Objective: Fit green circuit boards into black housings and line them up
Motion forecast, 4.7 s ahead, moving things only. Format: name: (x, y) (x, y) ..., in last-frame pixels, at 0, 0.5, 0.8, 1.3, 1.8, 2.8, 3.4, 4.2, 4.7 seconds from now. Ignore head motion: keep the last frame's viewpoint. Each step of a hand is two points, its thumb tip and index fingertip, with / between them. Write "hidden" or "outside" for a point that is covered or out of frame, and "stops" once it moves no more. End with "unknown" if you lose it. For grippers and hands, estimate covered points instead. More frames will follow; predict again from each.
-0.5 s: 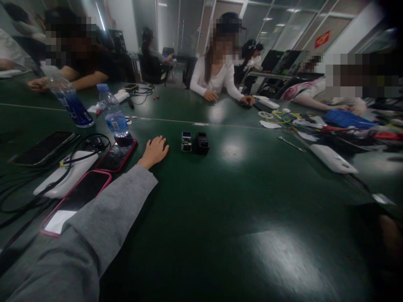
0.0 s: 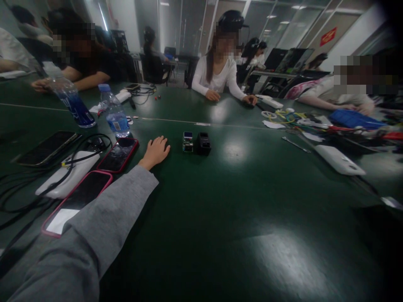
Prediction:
black housing with green circuit board: hidden hidden (193, 190) (185, 193) (185, 193) (185, 192) (185, 193) (183, 200) (194, 180)

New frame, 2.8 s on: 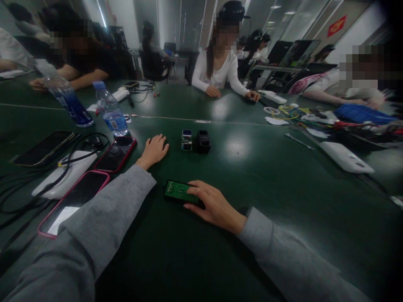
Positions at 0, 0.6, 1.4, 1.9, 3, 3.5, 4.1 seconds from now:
black housing with green circuit board: (182, 192) (182, 193) (180, 200) (192, 180) (248, 154) stops
right hand: (186, 207)/(186, 193) (187, 208)/(186, 194) (183, 214)/(182, 190) (192, 188)/(200, 177) (197, 151)/(198, 139) (207, 143)/(209, 139) (214, 141)/(212, 141)

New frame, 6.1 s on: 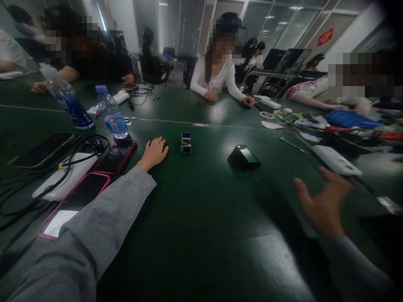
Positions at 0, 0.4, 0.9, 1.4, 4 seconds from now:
black housing with green circuit board: (245, 158) (232, 146) stops

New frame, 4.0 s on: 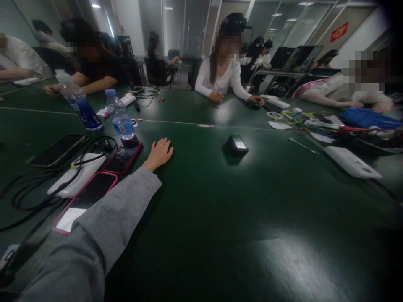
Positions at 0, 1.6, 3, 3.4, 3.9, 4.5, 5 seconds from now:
black housing with green circuit board: hidden (303, 201) (203, 146) (208, 142) (208, 142) (198, 150) (201, 148)

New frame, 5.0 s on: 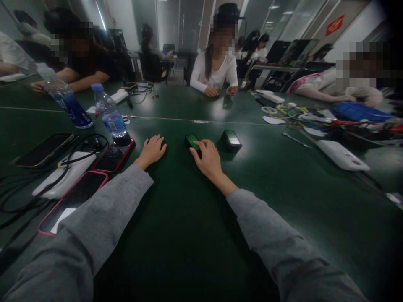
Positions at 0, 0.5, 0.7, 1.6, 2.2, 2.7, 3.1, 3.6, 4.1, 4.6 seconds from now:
black housing with green circuit board: (231, 141) (228, 139) (218, 138) (204, 143) (202, 143) stops
left hand: (166, 145)/(164, 138) (166, 145)/(164, 138) (166, 145)/(164, 138) (166, 144)/(165, 138) (188, 158)/(194, 149) (186, 156)/(191, 147) stops
right hand: (193, 147)/(196, 142) (222, 143)/(226, 137) (216, 146)/(217, 138) (198, 153)/(202, 143) (195, 155)/(200, 142) (194, 156)/(197, 143) (195, 155)/(197, 144) (195, 154)/(197, 141) (197, 152)/(199, 139) (196, 153)/(199, 139)

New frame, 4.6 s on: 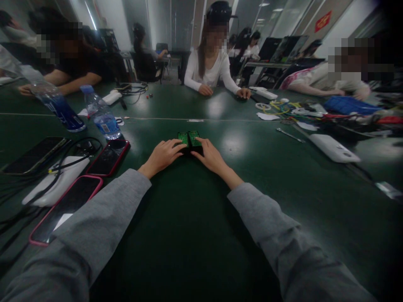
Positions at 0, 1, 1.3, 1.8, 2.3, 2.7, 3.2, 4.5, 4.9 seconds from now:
left hand: (181, 153)/(185, 145) (182, 155)/(183, 140) (182, 155)/(182, 140) (182, 155)/(183, 142) (181, 153)/(180, 139) (179, 152)/(181, 143) (179, 152)/(185, 143) stops

